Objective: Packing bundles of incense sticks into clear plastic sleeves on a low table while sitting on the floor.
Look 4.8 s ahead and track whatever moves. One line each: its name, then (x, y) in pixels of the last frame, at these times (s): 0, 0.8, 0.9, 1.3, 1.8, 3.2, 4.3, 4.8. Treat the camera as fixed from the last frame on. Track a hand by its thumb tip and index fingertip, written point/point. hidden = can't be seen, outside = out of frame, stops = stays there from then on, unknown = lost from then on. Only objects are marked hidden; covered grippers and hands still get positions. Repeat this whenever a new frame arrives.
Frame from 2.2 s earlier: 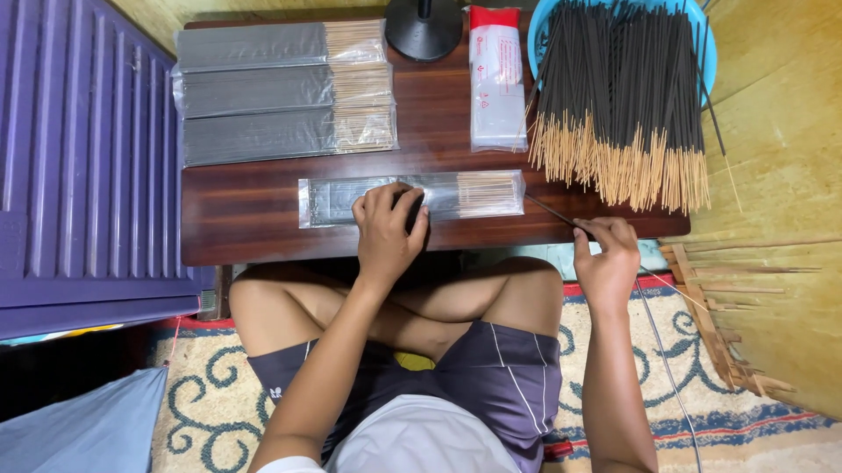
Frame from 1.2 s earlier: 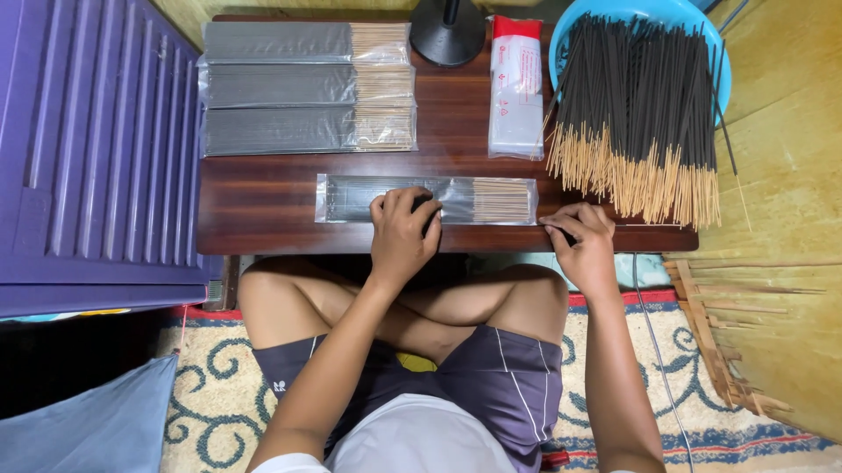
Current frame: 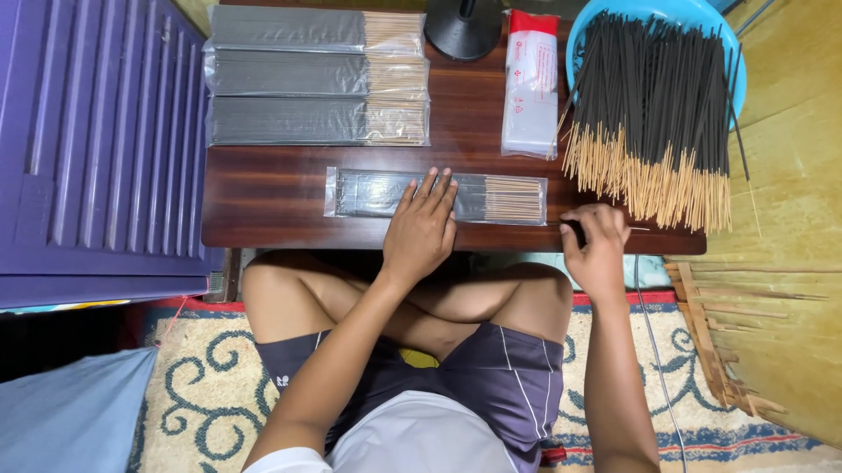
black incense stick with bamboo end: (543, 222) (511, 219) (509, 221) (497, 221) (477, 217) hidden hidden hidden
left hand: (450, 215)/(455, 183) (456, 217)/(454, 180) (457, 218)/(455, 180) (457, 217)/(455, 182) (456, 215)/(454, 179) (406, 223)/(413, 188) (391, 204)/(374, 155) (395, 209)/(378, 162)
right hand: (564, 227)/(564, 222) (549, 224)/(549, 223) (565, 227)/(567, 224) (554, 230)/(560, 219) (550, 242)/(574, 223) (503, 238)/(524, 208) (447, 201)/(471, 160) (467, 213)/(501, 171)

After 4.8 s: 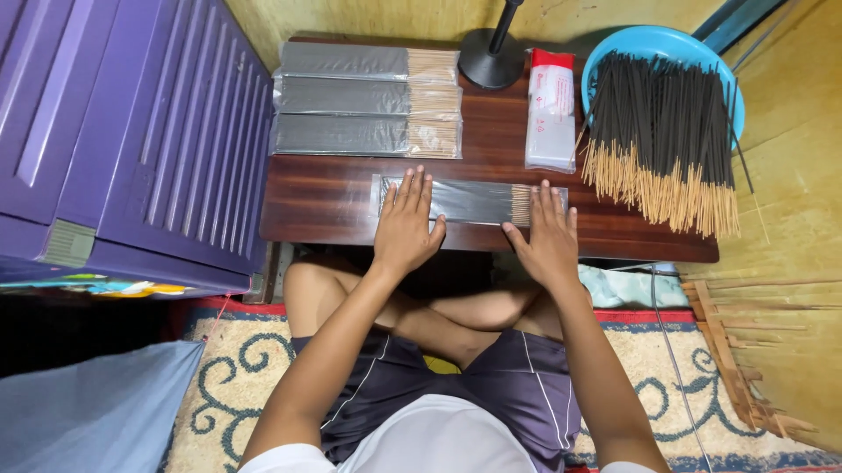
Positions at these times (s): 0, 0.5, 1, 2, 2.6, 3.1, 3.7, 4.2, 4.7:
left hand: (441, 218)/(428, 178) (441, 215)/(428, 177) (447, 216)/(431, 179) (446, 223)/(435, 188) (589, 193)/(601, 156) (641, 180)/(649, 164) (662, 170)/(661, 159) (661, 162)/(667, 148) (538, 169)/(527, 156)
right hand: (505, 224)/(534, 190) (456, 218)/(471, 183) (519, 222)/(551, 191) (525, 229)/(547, 193) (640, 223)/(658, 208) (658, 189)/(674, 184) (670, 186)/(683, 190) (695, 188)/(704, 192) (598, 234)/(598, 234)

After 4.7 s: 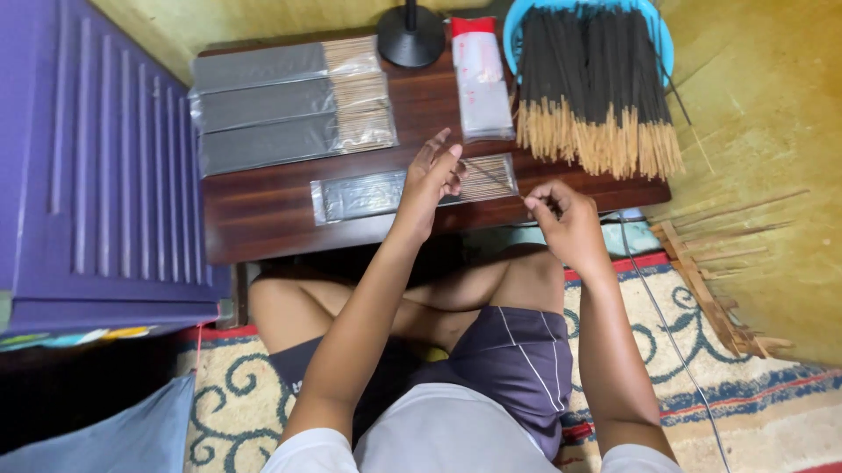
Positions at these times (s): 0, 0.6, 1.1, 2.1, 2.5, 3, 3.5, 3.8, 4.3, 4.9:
black incense stick with bamboo end: (518, 196) (430, 194) (445, 189) (437, 189) (440, 187) (442, 189) (441, 188) (439, 189) (412, 198) (401, 200)
left hand: (456, 150)/(449, 136) (378, 198)/(388, 195) (371, 196)/(379, 192) (369, 198)/(376, 192) (366, 197)/(374, 190) (364, 197)/(372, 191) (364, 198)/(372, 190) (366, 198)/(374, 191) (373, 200)/(380, 195) (374, 201)/(382, 196)
right hand: (531, 203)/(531, 203) (491, 174)/(488, 178) (511, 167)/(513, 196) (501, 167)/(500, 190) (505, 169)/(505, 183) (506, 172)/(510, 189) (504, 171)/(508, 191) (502, 174)/(507, 185) (489, 177)/(491, 195) (490, 176)/(491, 201)

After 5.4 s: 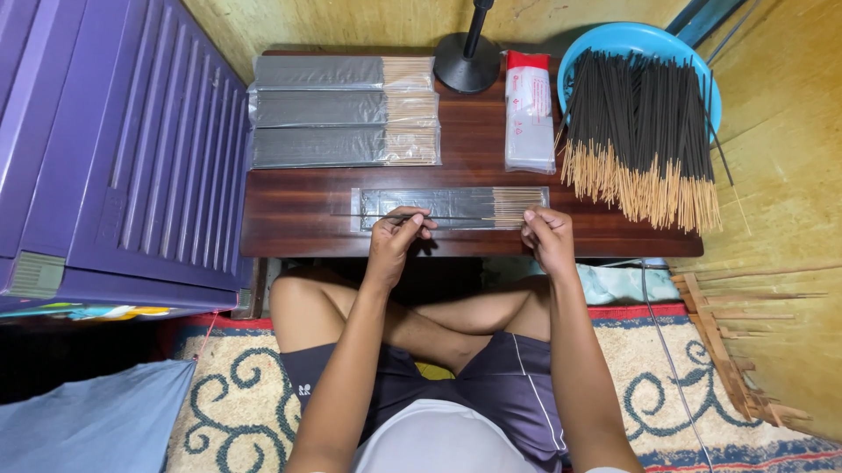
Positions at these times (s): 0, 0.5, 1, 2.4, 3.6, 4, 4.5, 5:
black incense stick with bamboo end: (435, 217) (431, 218) (447, 217) (485, 219) (590, 241) (628, 253) (641, 264) (603, 233)
clear plastic sleeve of incense sticks: (450, 209) (450, 209) (450, 209) (450, 209) (468, 206) stops
left hand: (421, 215)/(428, 211) (421, 216)/(428, 212) (417, 213)/(424, 210) (416, 218)/(419, 211) (474, 220)/(477, 206) (466, 217)/(474, 205) (465, 219)/(475, 206) (470, 223)/(476, 215)
right hand: (528, 211)/(529, 230) (527, 213)/(528, 229) (539, 209)/(541, 225) (496, 216)/(491, 214) (580, 242)/(577, 240) (619, 251)/(616, 244) (616, 254)/(611, 245) (584, 234)/(578, 229)

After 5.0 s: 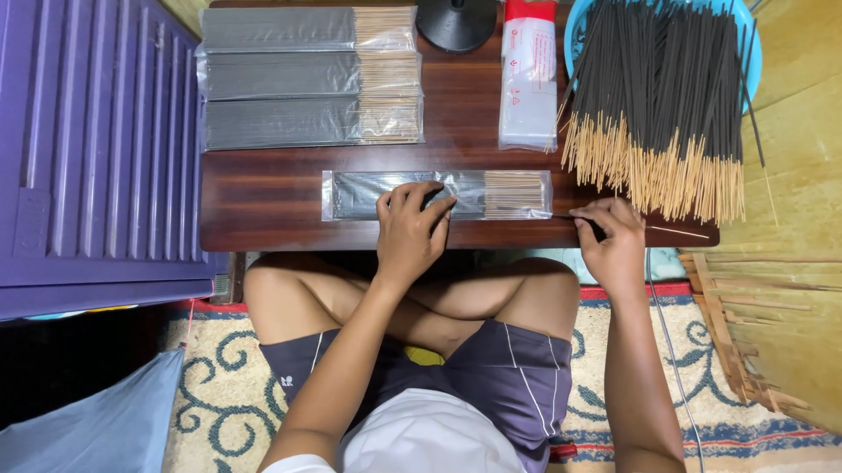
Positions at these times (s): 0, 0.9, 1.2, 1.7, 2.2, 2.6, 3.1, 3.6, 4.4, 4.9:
black incense stick with bamboo end: (600, 221) (556, 224) (556, 225) (561, 226) (548, 223) (538, 225) (529, 223) (510, 223) (499, 223) (499, 224)
left hand: (446, 213)/(454, 203) (456, 221)/(454, 202) (455, 219)/(453, 202) (454, 220)/(462, 194) (468, 239)/(466, 194) stops
right hand: (578, 221)/(572, 216) (562, 229)/(558, 226) (558, 229)/(551, 227) (570, 230)/(568, 220) (575, 226)/(575, 222) (578, 228)/(578, 225) (574, 229)/(573, 226) (559, 229)/(562, 228) (566, 230)/(568, 230) (602, 233)/(602, 229)

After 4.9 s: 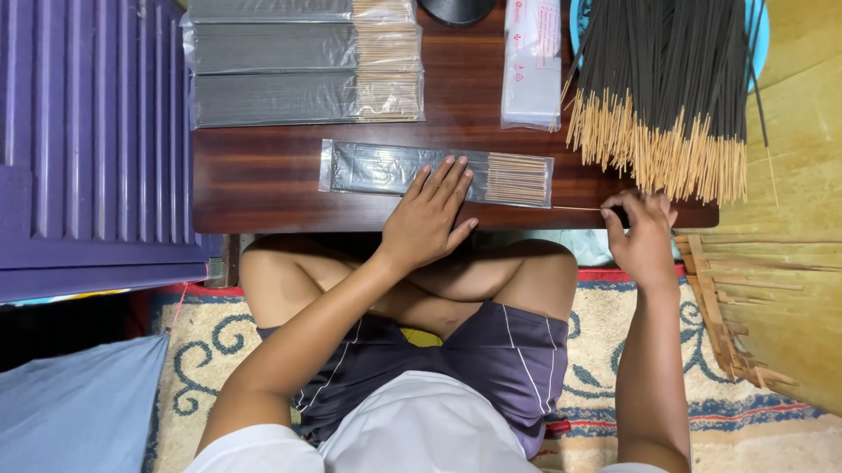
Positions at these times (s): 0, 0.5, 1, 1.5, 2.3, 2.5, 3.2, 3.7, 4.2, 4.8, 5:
black incense stick with bamboo end: (501, 204) (483, 202) (475, 203) (461, 201) (461, 201) (459, 200) (443, 199) (440, 198) (439, 198) hidden hidden
right hand: (606, 214)/(606, 209) (569, 210)/(572, 209) (570, 212)/(574, 211) (554, 226)/(558, 209) (555, 223)/(569, 204) (552, 223)/(566, 203) (530, 226)/(543, 206) (521, 230)/(538, 207) (517, 232)/(538, 208) (543, 202)/(554, 202) (551, 202)/(557, 204)

